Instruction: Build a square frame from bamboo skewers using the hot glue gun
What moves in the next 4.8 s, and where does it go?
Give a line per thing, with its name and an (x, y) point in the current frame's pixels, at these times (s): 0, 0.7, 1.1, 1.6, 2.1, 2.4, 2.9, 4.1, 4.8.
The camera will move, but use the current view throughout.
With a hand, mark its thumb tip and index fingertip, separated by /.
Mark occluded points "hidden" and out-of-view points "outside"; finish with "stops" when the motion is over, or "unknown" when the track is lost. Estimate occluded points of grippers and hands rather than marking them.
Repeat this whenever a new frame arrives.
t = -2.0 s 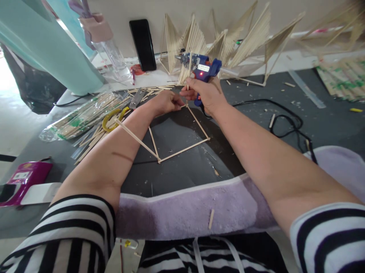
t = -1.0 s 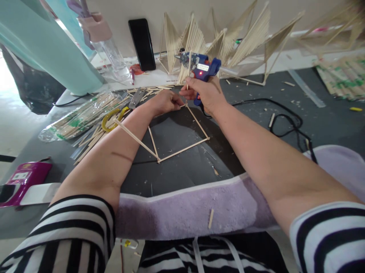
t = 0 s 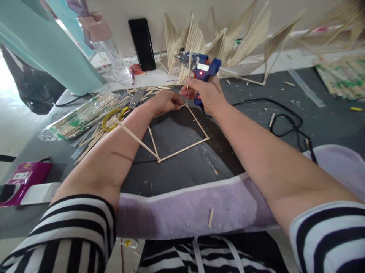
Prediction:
blue hot glue gun: (203, 67) (203, 68) (203, 68) (203, 68) (203, 68) (203, 68) (203, 68) (205, 69) (218, 90)
left hand: (179, 109)/(183, 108) (179, 109)/(183, 107) (178, 109)/(183, 107) (178, 109)/(183, 107) (179, 109)/(183, 107) (179, 109)/(183, 107) (178, 109)/(183, 107) (182, 107)/(184, 105) (189, 101)/(190, 95)
right hand: (185, 77)/(187, 80) (185, 78)/(188, 80) (185, 77)/(188, 80) (185, 78)/(187, 81) (186, 78)/(187, 83) (185, 77)/(187, 83) (186, 77)/(187, 82) (188, 78)/(189, 80) (200, 101)/(206, 100)

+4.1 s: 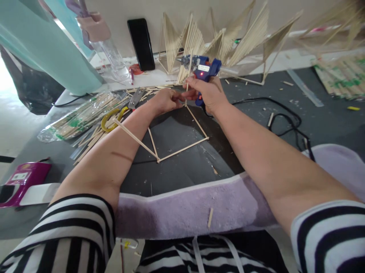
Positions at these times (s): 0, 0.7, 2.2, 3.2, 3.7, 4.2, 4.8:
blue hot glue gun: (204, 69) (217, 90) (208, 93) stops
left hand: (181, 107)/(184, 105) (188, 101)/(189, 96) (183, 106)/(185, 106) (183, 106)/(185, 105) (185, 105)/(187, 98) (188, 96)/(188, 96) (188, 96)/(188, 97)
right hand: (187, 78)/(189, 80) (199, 101)/(206, 100) (192, 104)/(197, 102) stops

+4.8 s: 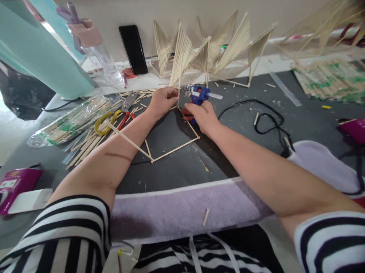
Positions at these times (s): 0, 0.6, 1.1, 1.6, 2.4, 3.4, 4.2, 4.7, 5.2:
blue hot glue gun: (197, 95) (197, 95) (198, 95) (197, 95) (197, 95) (197, 95) (201, 100) stops
right hand: (183, 103)/(186, 103) (183, 103)/(186, 103) (183, 103)/(185, 103) (183, 103)/(185, 104) (184, 103)/(186, 104) (182, 104)/(185, 104) (188, 114)/(193, 113) stops

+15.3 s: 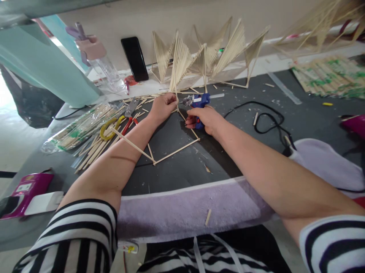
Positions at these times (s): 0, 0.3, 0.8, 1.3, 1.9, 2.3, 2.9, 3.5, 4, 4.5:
left hand: (179, 103)/(177, 105) (179, 102)/(177, 105) (180, 102)/(177, 106) (178, 103)/(177, 106) (178, 103)/(176, 105) (178, 103)/(176, 105) (178, 103)/(176, 105) (178, 103)/(177, 105) (177, 105)/(178, 105) (165, 101)/(168, 99)

